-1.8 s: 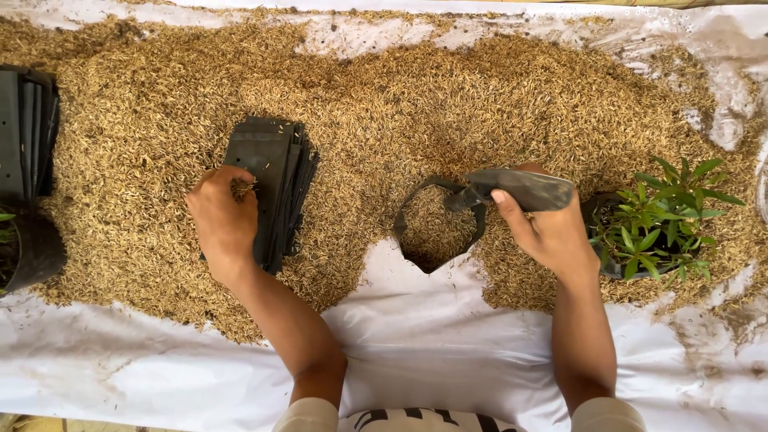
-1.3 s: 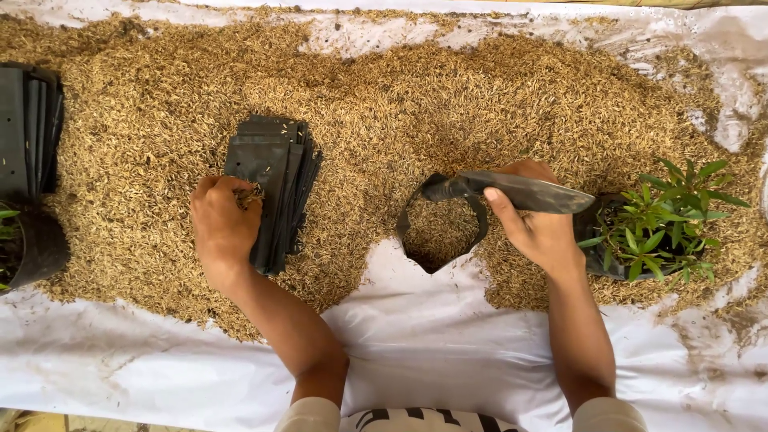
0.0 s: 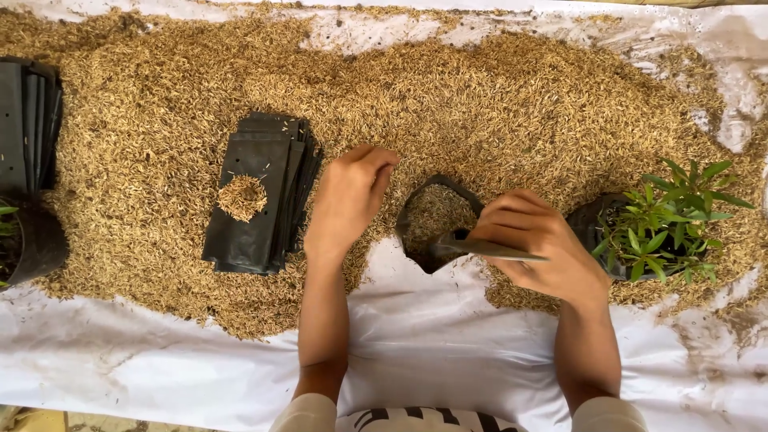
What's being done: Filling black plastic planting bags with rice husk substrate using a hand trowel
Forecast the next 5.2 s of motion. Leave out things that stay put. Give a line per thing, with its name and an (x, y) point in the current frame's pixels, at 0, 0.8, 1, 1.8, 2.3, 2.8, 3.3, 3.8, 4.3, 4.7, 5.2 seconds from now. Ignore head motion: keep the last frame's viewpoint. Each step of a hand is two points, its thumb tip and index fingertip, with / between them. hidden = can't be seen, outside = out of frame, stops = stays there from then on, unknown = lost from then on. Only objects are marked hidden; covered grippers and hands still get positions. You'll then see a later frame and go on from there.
black hand trowel: (482, 248) (499, 239) (494, 232) (484, 231) (495, 207) (516, 209) (487, 246) (473, 254) (458, 266) (453, 254) (474, 222)
left hand: (386, 171)/(399, 165) (430, 181)/(440, 176) (431, 182)/(440, 177) (412, 192)/(420, 183) (425, 186)/(430, 181) (427, 185)/(435, 176) (397, 207)/(405, 196) (392, 210)/(408, 195) (394, 207)/(411, 195) (397, 207)/(414, 193) (403, 208)/(415, 193)
right hand: (474, 250)/(474, 252) (498, 238)/(492, 240) (492, 232)/(488, 234) (476, 227)/(470, 232) (484, 206)/(480, 207) (509, 210)/(510, 222) (484, 242)/(478, 258) (463, 255)/(460, 263) (441, 264)/(441, 259) (442, 251)/(441, 243) (471, 223)/(464, 222)

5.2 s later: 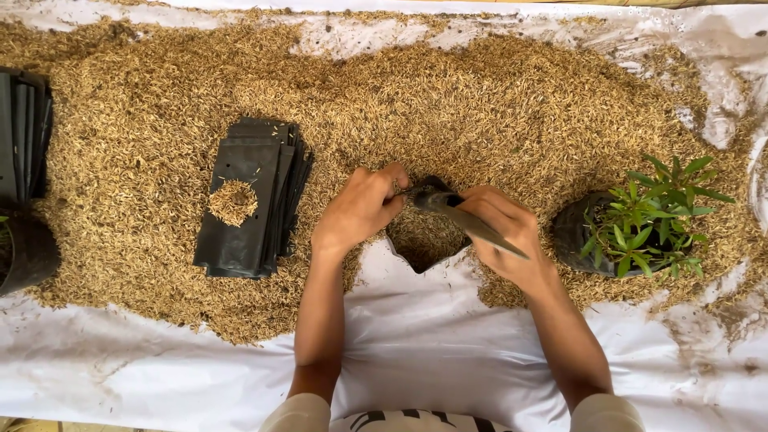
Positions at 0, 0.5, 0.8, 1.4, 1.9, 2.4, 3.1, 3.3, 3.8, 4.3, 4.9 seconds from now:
black hand trowel: (466, 220) (487, 215) (502, 227) (489, 210) (465, 175) (512, 180) (490, 172) (472, 164) (470, 164) (499, 179) (461, 215)
left hand: (395, 208)/(407, 193) (392, 206)/(403, 191) (391, 206)/(403, 191) (405, 189)/(414, 183) (406, 192)/(416, 187) (406, 192)/(414, 189) (402, 192)/(412, 188) (402, 191)/(412, 188) (401, 190)/(411, 188) (398, 185)/(408, 182) (398, 182)/(407, 182)
right hand: (463, 220)/(457, 220) (479, 210)/(472, 219) (482, 223)/(479, 236) (483, 208)/(480, 219) (460, 205)/(466, 170) (539, 208)/(545, 190) (507, 196)/(512, 184) (482, 185)/(485, 171) (482, 183)/(481, 176) (529, 192)/(522, 179) (484, 235)/(484, 224)

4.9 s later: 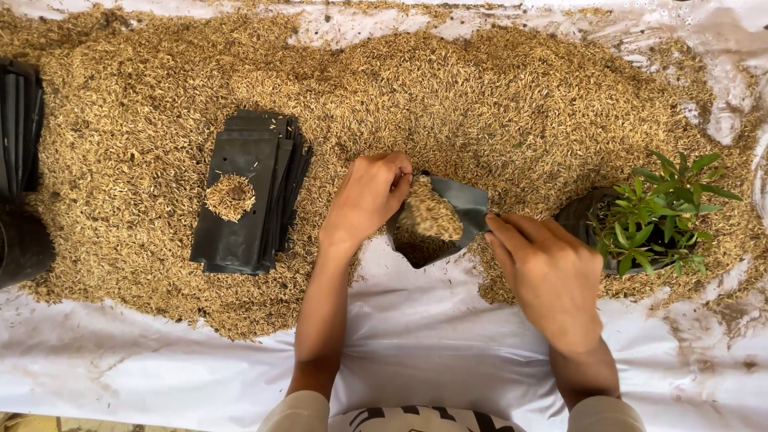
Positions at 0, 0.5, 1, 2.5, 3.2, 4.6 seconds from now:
black hand trowel: (466, 211) (523, 180) (475, 146) (494, 158) (473, 213) (528, 181)
right hand: (489, 231)/(488, 221) (551, 204)/(556, 186) (496, 172)/(498, 158) (521, 179)/(518, 169) (506, 230)/(500, 216) (535, 167)/(528, 162)

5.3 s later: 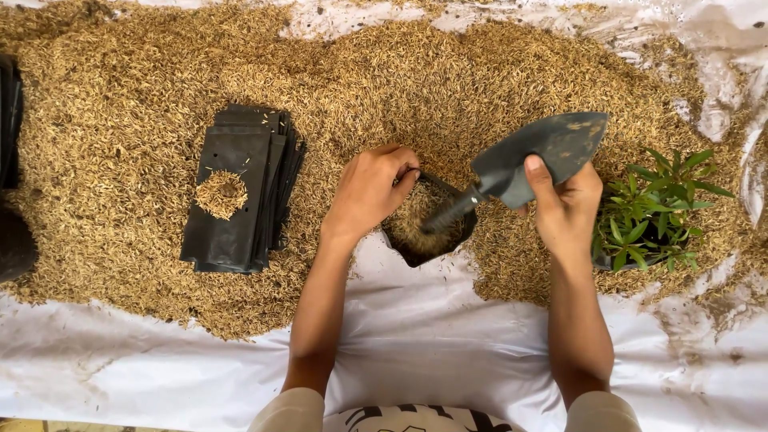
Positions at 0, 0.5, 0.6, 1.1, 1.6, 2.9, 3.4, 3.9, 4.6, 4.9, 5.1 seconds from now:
black hand trowel: (522, 167) (530, 174) (535, 173) (509, 182) (523, 227) (514, 193) (517, 174) (523, 171) (483, 194) (482, 202) (488, 215)
open black planting bag: (427, 218) (427, 218) (427, 218) (427, 218) (427, 218) (427, 218) (433, 202) (434, 183) (431, 187) stops
left hand: (408, 177)/(416, 172) (408, 179)/(414, 173) (406, 179)/(415, 174) (403, 179)/(413, 174) (422, 179)/(431, 170) (334, 162)/(366, 136) (427, 244)/(385, 182) (450, 234)/(388, 159) (376, 137)/(439, 127) (381, 138)/(442, 132) (388, 140)/(443, 135)
right hand: (535, 155)/(529, 166) (546, 170)/(539, 174) (550, 172)/(543, 181) (521, 177)/(518, 184) (526, 219)/(520, 217) (524, 189)/(517, 189) (524, 172)/(522, 184) (533, 165)/(529, 183) (485, 193)/(481, 187) (503, 203)/(488, 195) (502, 211)/(487, 206)

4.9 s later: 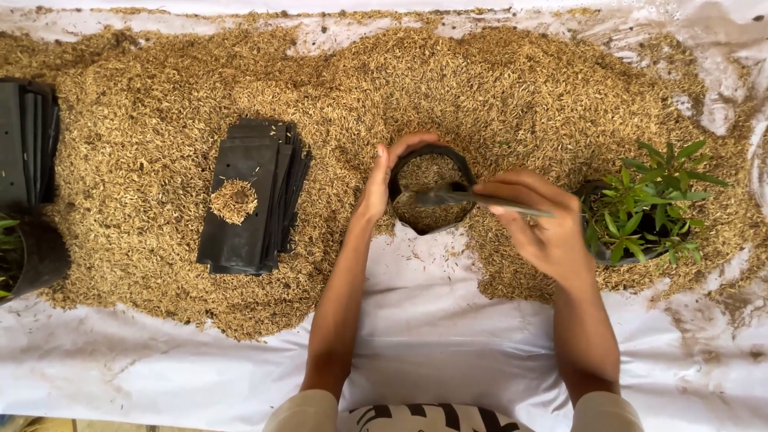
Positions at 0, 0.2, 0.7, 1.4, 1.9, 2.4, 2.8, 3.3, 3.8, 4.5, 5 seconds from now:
black hand trowel: (478, 200) (484, 212) (509, 190) (531, 153) (506, 165) (490, 182) (474, 197) (486, 199) (502, 186) (504, 183) (479, 194)
right hand: (497, 200)/(483, 194) (496, 208)/(482, 203) (520, 186)/(506, 185) (538, 157)/(522, 168) (517, 168)/(506, 170) (504, 179)/(490, 174) (484, 193)/(471, 189) (497, 194)/(489, 193) (516, 183)/(506, 182) (517, 184)/(506, 179) (493, 195)/(481, 186)

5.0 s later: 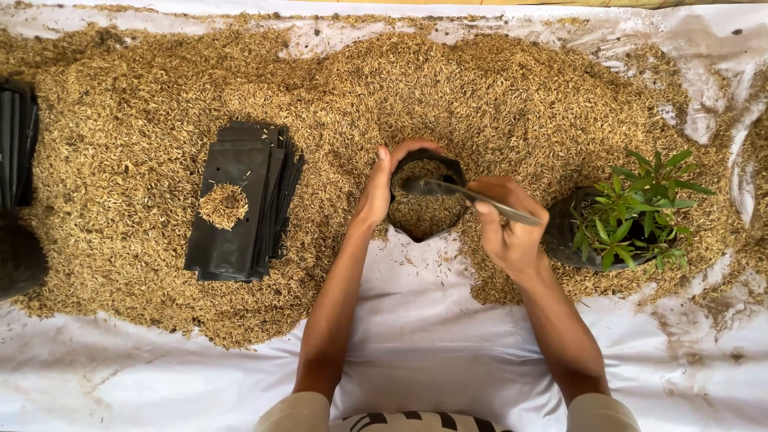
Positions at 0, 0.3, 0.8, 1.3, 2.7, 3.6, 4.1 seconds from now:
black hand trowel: (473, 198) (468, 199) (559, 151) (503, 141) (480, 158) (480, 145) (498, 193)
left hand: (379, 144)/(439, 142) (384, 144)/(442, 144) (383, 144)/(438, 146) (384, 145)/(438, 146) (349, 141)/(405, 131) (349, 139)/(402, 133) (364, 141)/(421, 137)
right hand: (487, 199)/(475, 190) (451, 190)/(450, 177) (517, 156)/(508, 156) (520, 180)/(527, 150) (502, 191)/(496, 169) (504, 171)/(503, 158) (539, 220)/(536, 198)

